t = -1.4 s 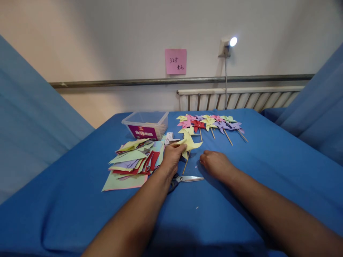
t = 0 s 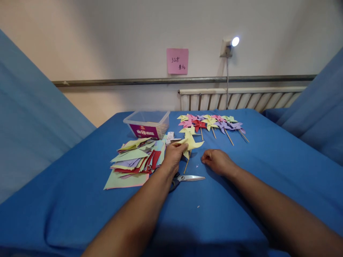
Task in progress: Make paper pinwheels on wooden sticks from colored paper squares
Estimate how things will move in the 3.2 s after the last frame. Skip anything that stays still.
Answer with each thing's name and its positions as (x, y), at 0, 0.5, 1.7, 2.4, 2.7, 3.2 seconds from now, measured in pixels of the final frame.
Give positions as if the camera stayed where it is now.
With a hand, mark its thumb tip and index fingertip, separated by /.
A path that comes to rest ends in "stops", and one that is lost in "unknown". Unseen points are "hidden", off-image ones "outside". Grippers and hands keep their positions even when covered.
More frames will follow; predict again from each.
yellow paper pinwheel on a wooden stick: (190, 143) (198, 146) (198, 146) (199, 146) (200, 146) (203, 145)
left hand: (190, 145)/(188, 144) (199, 148)/(196, 148) (201, 150)/(198, 149) stops
right hand: (205, 161)/(203, 163) (202, 150)/(201, 152) (203, 150)/(202, 151) (202, 150)/(202, 152) (202, 150)/(202, 152) (202, 149)/(206, 137)

